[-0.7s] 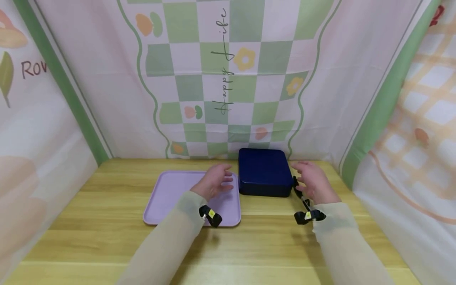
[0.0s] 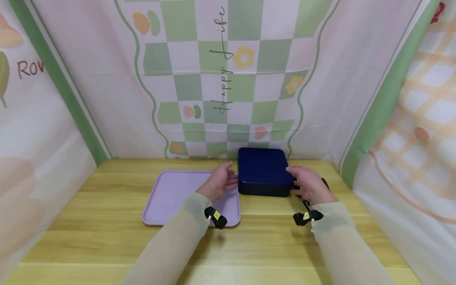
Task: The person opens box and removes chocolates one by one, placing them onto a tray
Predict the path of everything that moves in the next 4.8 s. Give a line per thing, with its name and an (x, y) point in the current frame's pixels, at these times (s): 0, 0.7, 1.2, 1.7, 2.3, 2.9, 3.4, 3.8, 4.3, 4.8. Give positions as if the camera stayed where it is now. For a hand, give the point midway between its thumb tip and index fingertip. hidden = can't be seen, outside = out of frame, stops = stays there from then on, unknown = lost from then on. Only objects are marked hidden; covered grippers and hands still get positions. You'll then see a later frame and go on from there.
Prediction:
navy blue box lid: (264, 166) (264, 166) (264, 166) (263, 165) (263, 166) (263, 166) (264, 166) (265, 164) (267, 170) (267, 180)
left hand: (243, 168) (244, 166) (247, 171) (250, 174) (251, 176) (251, 176) (252, 176) (251, 176) (249, 172) (247, 177)
right hand: (299, 167) (298, 165) (298, 169) (297, 173) (297, 176) (298, 176) (298, 174) (299, 174) (300, 182) (301, 185)

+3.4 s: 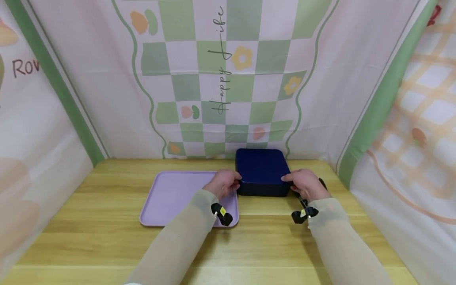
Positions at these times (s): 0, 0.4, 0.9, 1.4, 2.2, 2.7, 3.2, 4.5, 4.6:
navy blue box lid: (262, 167) (264, 165) (265, 171) (265, 181) (269, 200) (274, 212) (277, 225) (277, 240) (277, 240)
left hand: (250, 177) (250, 177) (248, 172) (246, 178) (247, 196) (251, 208) (254, 223) (254, 240) (257, 238)
right hand: (296, 175) (297, 174) (298, 183) (300, 186) (305, 198) (311, 210) (314, 223) (311, 233) (311, 232)

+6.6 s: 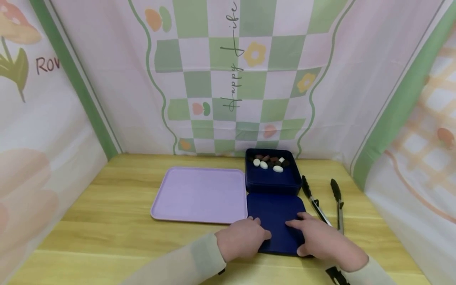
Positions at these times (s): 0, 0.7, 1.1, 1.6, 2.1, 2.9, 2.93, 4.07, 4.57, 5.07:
black and steel tongs: (331, 212) (331, 212) (331, 212) (331, 212) (331, 212) (331, 212) (331, 212) (331, 212) (327, 210) (329, 201)
left hand: (274, 243) (274, 241) (273, 242) (272, 239) (273, 241) (200, 196) (198, 197) (188, 207) stops

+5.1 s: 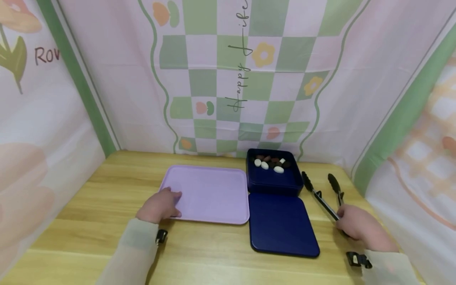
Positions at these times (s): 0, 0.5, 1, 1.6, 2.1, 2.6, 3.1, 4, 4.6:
black and steel tongs: (332, 204) (338, 187) (356, 189) (353, 184) (354, 184) (370, 168) (331, 158) (307, 166) (305, 167)
right hand: (347, 219) (367, 194) (392, 175) (373, 172) (376, 170) (399, 166) (364, 153) (319, 164) (316, 165)

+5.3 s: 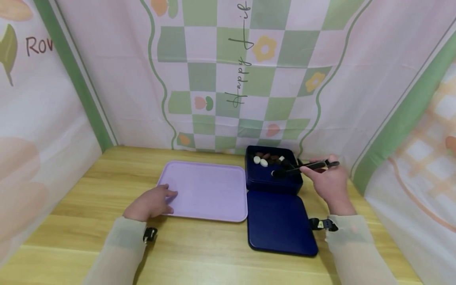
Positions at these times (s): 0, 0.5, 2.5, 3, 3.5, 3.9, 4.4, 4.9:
black and steel tongs: (305, 168) (314, 167) (256, 145) (216, 152) (201, 157) stops
oval white chocolate: (274, 173) (276, 168) (216, 147) (183, 157) (173, 167) stops
right hand: (318, 164) (333, 160) (279, 138) (239, 144) (217, 150) stops

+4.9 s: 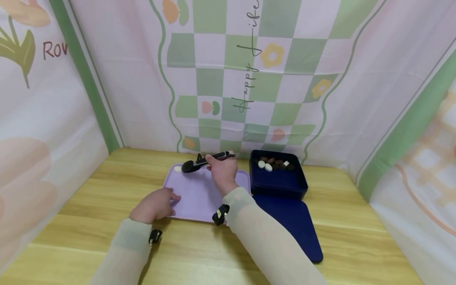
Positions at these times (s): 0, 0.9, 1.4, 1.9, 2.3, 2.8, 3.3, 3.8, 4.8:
black and steel tongs: (207, 161) (248, 145) (291, 143) (305, 150) (304, 153) (302, 154) (302, 154) (304, 155) (300, 156)
right hand: (222, 154) (264, 138) (307, 135) (317, 143) (317, 144) (315, 148) (314, 148) (317, 146) (312, 149)

